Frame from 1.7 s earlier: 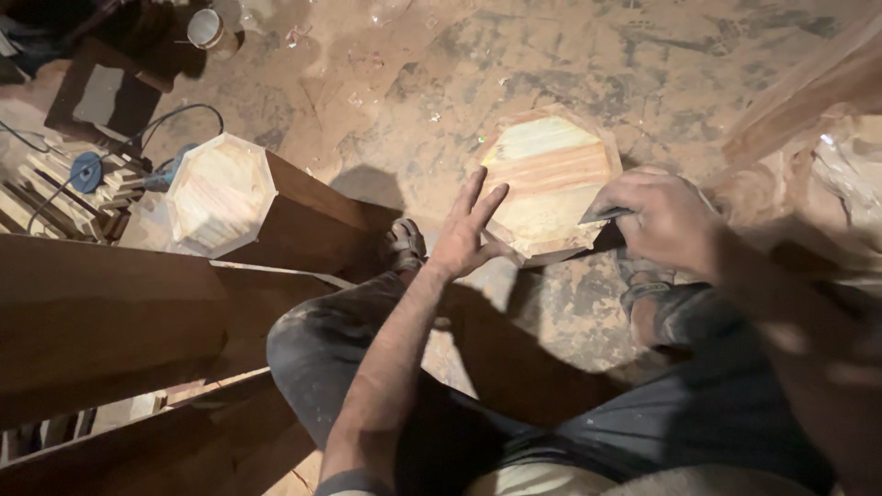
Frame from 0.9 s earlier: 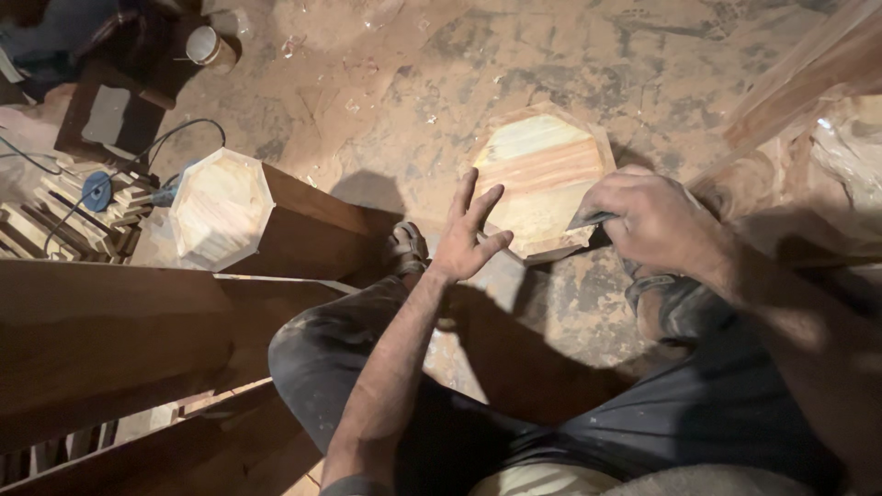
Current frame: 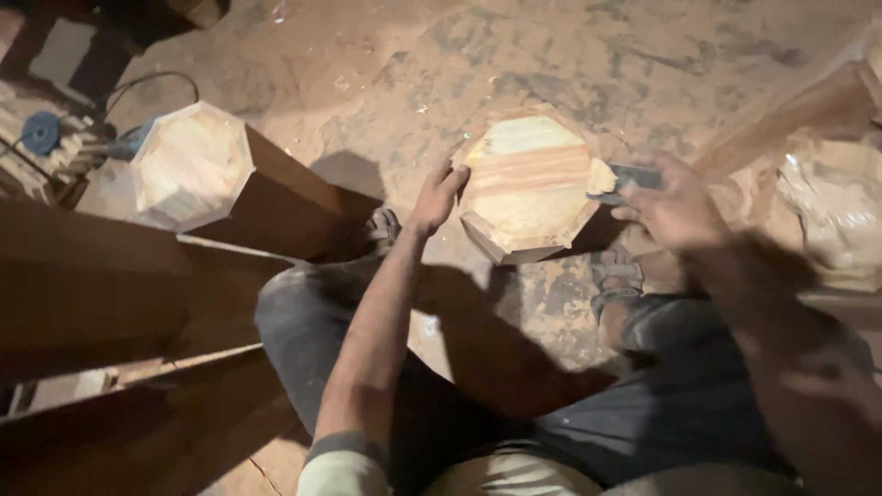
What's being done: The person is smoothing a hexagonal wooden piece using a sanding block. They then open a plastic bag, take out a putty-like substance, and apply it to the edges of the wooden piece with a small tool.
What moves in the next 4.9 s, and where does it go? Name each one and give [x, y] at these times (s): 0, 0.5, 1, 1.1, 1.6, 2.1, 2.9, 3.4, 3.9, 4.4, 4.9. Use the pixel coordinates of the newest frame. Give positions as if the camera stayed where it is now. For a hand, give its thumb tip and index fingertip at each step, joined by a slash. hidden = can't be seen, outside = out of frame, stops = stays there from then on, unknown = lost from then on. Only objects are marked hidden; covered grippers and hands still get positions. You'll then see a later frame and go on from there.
short octagonal wooden column: [529, 186] [510, 212] [515, 215] [512, 214] [517, 214] [518, 214] [508, 216] [504, 223] [526, 177] [518, 152] [485, 173]
small metal scraper with putty: [626, 180] [634, 198] [528, 275] [520, 278] [536, 288] [530, 292] [620, 197] [631, 202] [675, 175] [702, 189] [674, 197]
left hand: [466, 168]/[465, 156] [444, 263]/[441, 261] [433, 200]/[446, 204] [434, 199]/[447, 199] [429, 198]/[451, 192] [432, 197]/[458, 190] [422, 205]/[419, 188] [476, 285]/[464, 223] [495, 194]/[488, 131] [500, 126]/[480, 70] [415, 146]/[379, 137]
right hand: [624, 188]/[621, 165] [641, 210]/[632, 191] [550, 295]/[529, 271] [544, 300]/[519, 280] [561, 293]/[524, 282] [540, 307]/[518, 287] [623, 195]/[607, 183] [632, 200]/[613, 184] [686, 173]/[669, 151] [706, 198]/[701, 174] [688, 210]/[671, 210]

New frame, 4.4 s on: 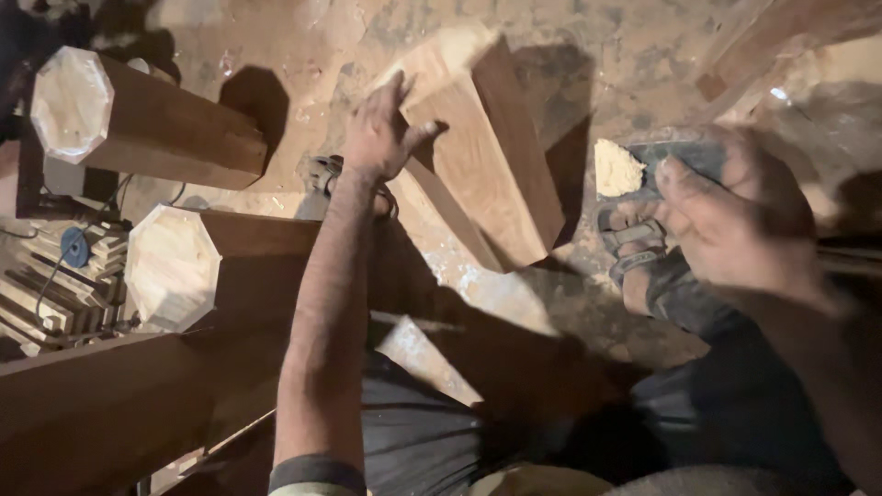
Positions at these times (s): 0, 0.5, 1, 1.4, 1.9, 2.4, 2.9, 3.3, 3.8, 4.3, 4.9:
short octagonal wooden column: [471, 149] [457, 168] [479, 189] [478, 189] [480, 188] [501, 217] [498, 221] [498, 221] [505, 216] [503, 217] [487, 224]
small metal scraper with putty: [659, 168] [629, 184] [635, 156] [694, 153] [628, 168] [586, 164] [666, 174] [680, 182] [687, 143] [614, 158] [583, 213]
left hand: [440, 129]/[402, 74] [376, 165]/[339, 167] [416, 249]/[397, 255] [375, 227]/[380, 224] [397, 222]/[395, 215] [438, 279]/[417, 271] [434, 282]/[417, 269] [432, 274]/[403, 273] [392, 265]/[412, 270] [445, 271]/[402, 271] [467, 290]/[410, 279]
right hand: [664, 181]/[655, 148] [649, 197]/[629, 200] [639, 165]/[618, 154] [709, 155]/[685, 157] [643, 168]/[625, 161] [599, 164]/[585, 145] [681, 169]/[656, 153] [700, 177]/[672, 162] [708, 148]/[689, 162] [620, 151]/[609, 143] [591, 211]/[580, 197]

